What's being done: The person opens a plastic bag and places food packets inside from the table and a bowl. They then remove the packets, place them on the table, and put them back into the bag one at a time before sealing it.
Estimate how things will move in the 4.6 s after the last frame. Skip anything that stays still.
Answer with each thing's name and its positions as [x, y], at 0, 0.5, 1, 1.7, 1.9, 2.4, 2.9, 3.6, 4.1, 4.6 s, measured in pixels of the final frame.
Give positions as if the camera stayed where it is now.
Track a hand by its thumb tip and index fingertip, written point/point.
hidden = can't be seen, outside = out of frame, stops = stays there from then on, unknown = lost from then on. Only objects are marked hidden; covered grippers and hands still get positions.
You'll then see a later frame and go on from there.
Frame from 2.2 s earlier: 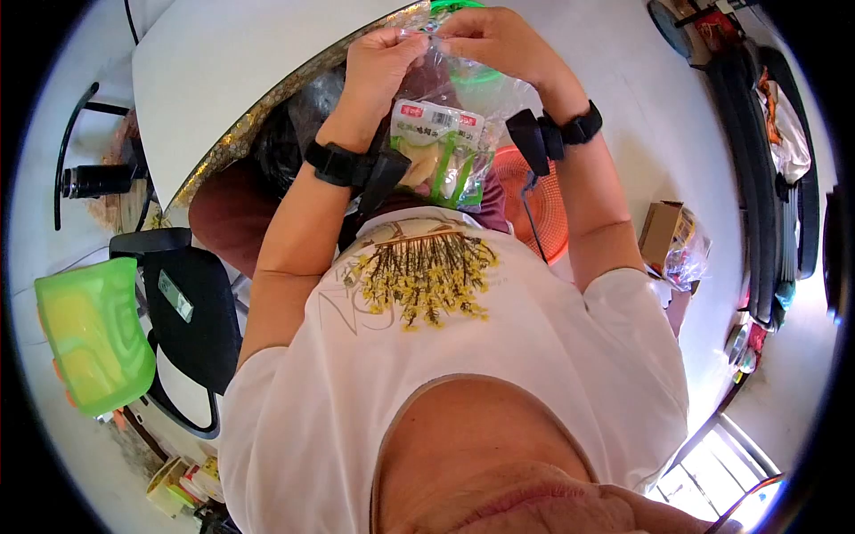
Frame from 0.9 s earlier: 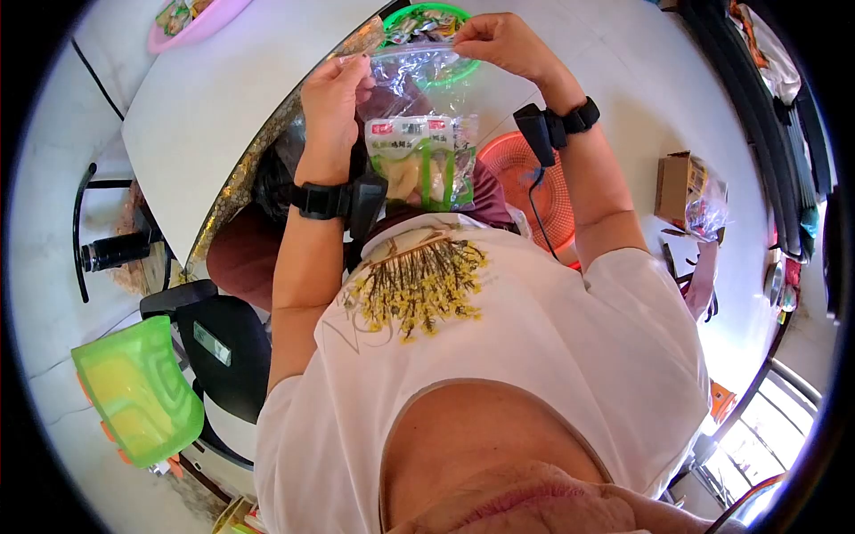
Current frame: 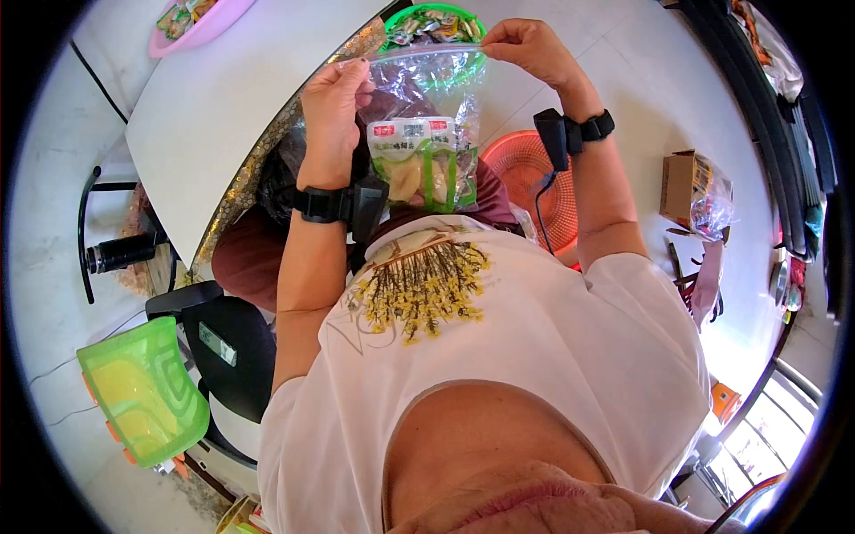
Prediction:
clear zip bag filled with food packets: [426, 128] [425, 128] [423, 133] [424, 131] [425, 130] [478, 108] [556, 140] hidden hidden hidden
left hand: [361, 63]/[363, 66] [366, 60]/[368, 63] [370, 58]/[373, 63] [366, 59]/[368, 64] [364, 60]/[368, 64] [370, 45]/[379, 39] [437, 122]/[436, 106] [436, 126]/[432, 107] [240, 90]/[219, 79] [195, 140]/[175, 141]
right hand: [486, 50]/[483, 46] [458, 24]/[459, 16] [384, 62]/[388, 53] [472, 52]/[469, 49] [494, 47]/[491, 42] [532, 53]/[531, 57] [562, 132]/[564, 132] [511, 217]/[509, 211] [504, 108]/[505, 109] [219, 34]/[219, 25]

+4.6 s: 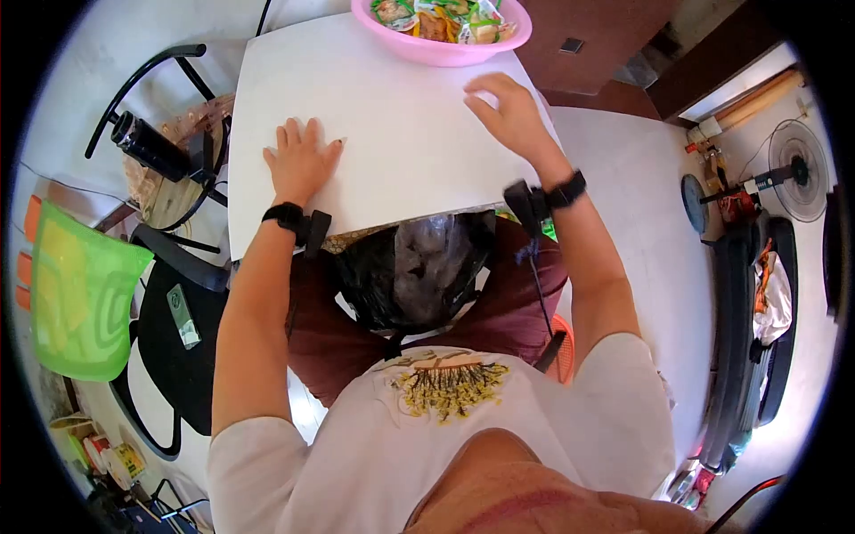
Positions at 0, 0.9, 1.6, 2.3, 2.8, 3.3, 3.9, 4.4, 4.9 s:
small green-edged snack packet: hidden hidden outside [338, 102] [341, 127] [339, 127] [341, 130] [338, 131] [320, 117]
small green-edged snack packet: hidden hidden hidden hidden hidden hidden [390, 87] [368, 142] [345, 107]
left hand: [334, 145]/[311, 121] [329, 142]/[308, 120] [328, 142]/[306, 120] [322, 139]/[290, 114] [330, 145]/[313, 126] [327, 144]/[313, 132] [325, 144]/[313, 135] [322, 142]/[312, 139] [316, 142]/[304, 128]
right hand: [471, 103]/[474, 92] outside outside [349, 79]/[343, 84] [381, 7]/[394, 2] [409, 2]/[410, 7] [390, 90]/[400, 88] [359, 175]/[351, 129] [356, 133]/[334, 112]

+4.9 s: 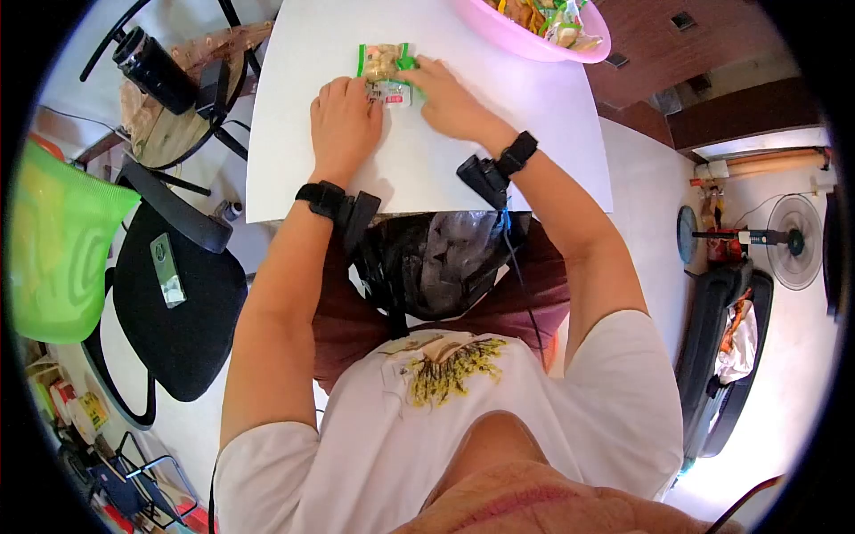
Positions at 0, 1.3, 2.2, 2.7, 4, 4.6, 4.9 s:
small green-edged snack packet: [385, 73] [352, 37] stops
small green-edged snack packet: [413, 69] [401, 31] [399, 44] stops
green and white packet of pale food: hidden hidden hidden [551, 23] [446, 115] stops
green and white packet of pale food: hidden hidden hidden hidden hidden [560, 34] [552, 80]
left hand: [376, 102]/[363, 81] [374, 101]/[351, 62] [376, 103]/[362, 75] stops
right hand: [421, 102]/[401, 73] [368, 63]/[376, 29] [566, 27]/[543, 6] [567, 2]/outside [552, 20]/[547, 7] [573, 3]/outside [582, 50]/[576, 47]

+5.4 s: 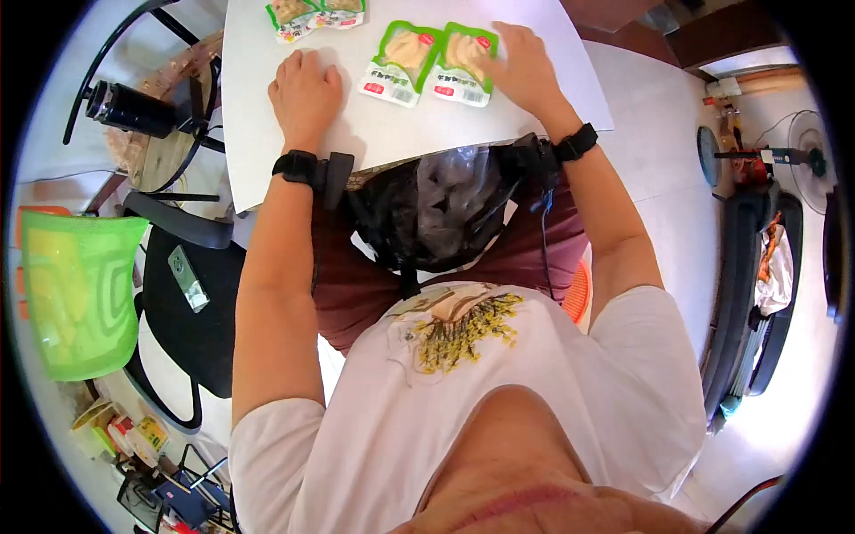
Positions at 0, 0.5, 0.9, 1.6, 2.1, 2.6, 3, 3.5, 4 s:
green and white packet of pale food: [402, 63] [388, 56] [275, 92] [269, 104] [264, 109] stops
green and white packet of pale food: [466, 63] [438, 58] [321, 84] [314, 106] stops
empty clear zip bag with red seal: hidden hidden hidden hidden [461, 178] [481, 202] [456, 218] [485, 203] [480, 209]
left hand: [328, 69]/[312, 51] [397, 103]/[392, 61] [312, 136]/[285, 98] [290, 137]/[263, 106] [482, 210]/[484, 191] [456, 203]/[462, 191] [416, 185]/[428, 180] [456, 216]/[456, 207] [438, 207]/[446, 207]
right hand: [480, 59]/[496, 28] [412, 104]/[405, 60] [318, 133]/[294, 97] [476, 175]/[468, 164] [495, 237]/[493, 229] [506, 220]/[499, 206] [501, 204]/[471, 195] [528, 188]/[518, 193] [535, 189]/[528, 184]

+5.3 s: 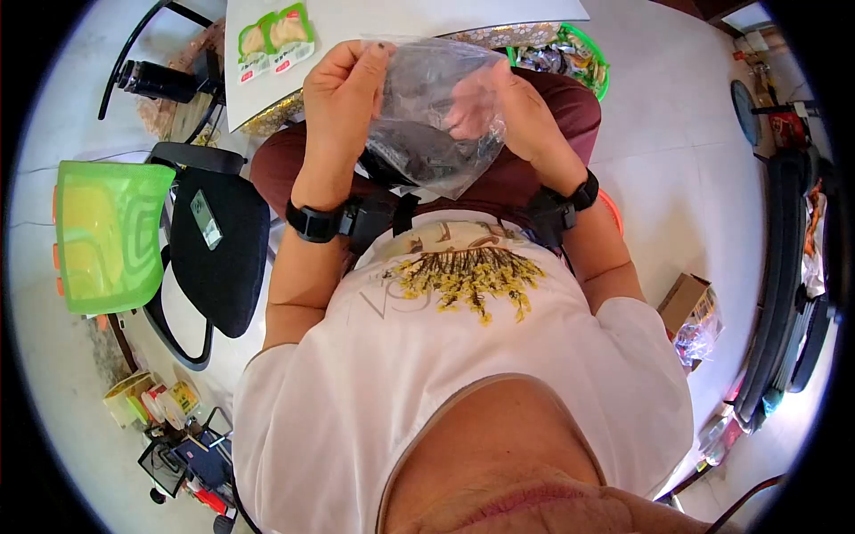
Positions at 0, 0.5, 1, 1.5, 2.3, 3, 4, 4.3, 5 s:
empty clear zip bag with red seal: [436, 113] [437, 110] [430, 101] [311, 142] [350, 93] [396, 109] [397, 102] [402, 96] [411, 29]
left hand: [378, 48]/[390, 51] [368, 38]/[376, 34] [337, 31]/[354, 27] [306, 26]/[313, 26] [321, 50]/[326, 55] [287, 91]/[301, 88] [283, 118]/[291, 127] [272, 114]/[270, 108] outside
right hand: [503, 61]/[456, 89] [471, 71]/[506, 24] [536, 32]/[492, 42] [510, 100]/[449, 83] [387, 107]/[370, 87] [472, 63]/[454, 65] [494, 57]/[474, 62] [495, 60]/[478, 60] [517, 54]/[509, 18]

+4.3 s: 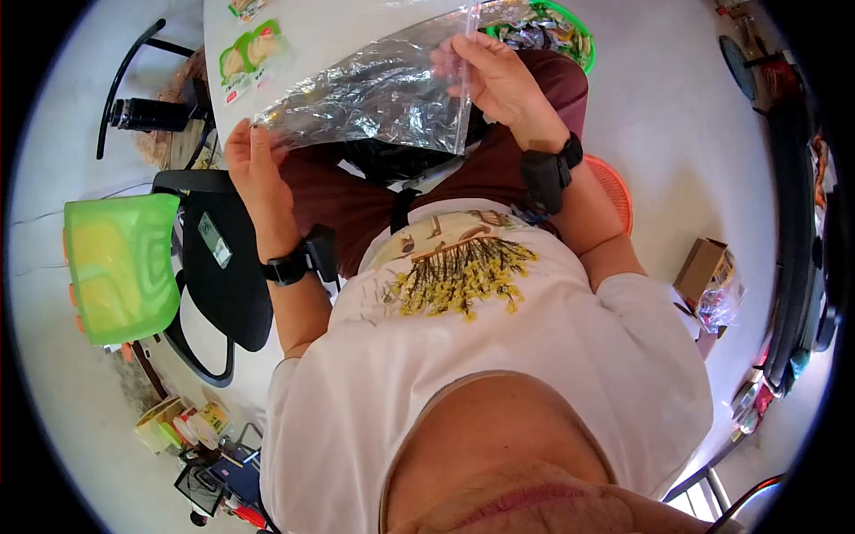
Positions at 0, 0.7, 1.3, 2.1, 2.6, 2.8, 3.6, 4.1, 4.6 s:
empty clear zip bag with red seal: [374, 91] [361, 24] outside outside [652, 100] [661, 84] [713, 207] [812, 372] hidden
left hand: [255, 128]/[253, 124] outside outside outside [692, 8]/outside [730, 14]/[715, 2] unknown
right hand: [459, 40]/[443, 43] [472, 28]/outside outside outside [725, 71]/[730, 57] [732, 80]/[729, 52] [805, 187]/[795, 144] unknown

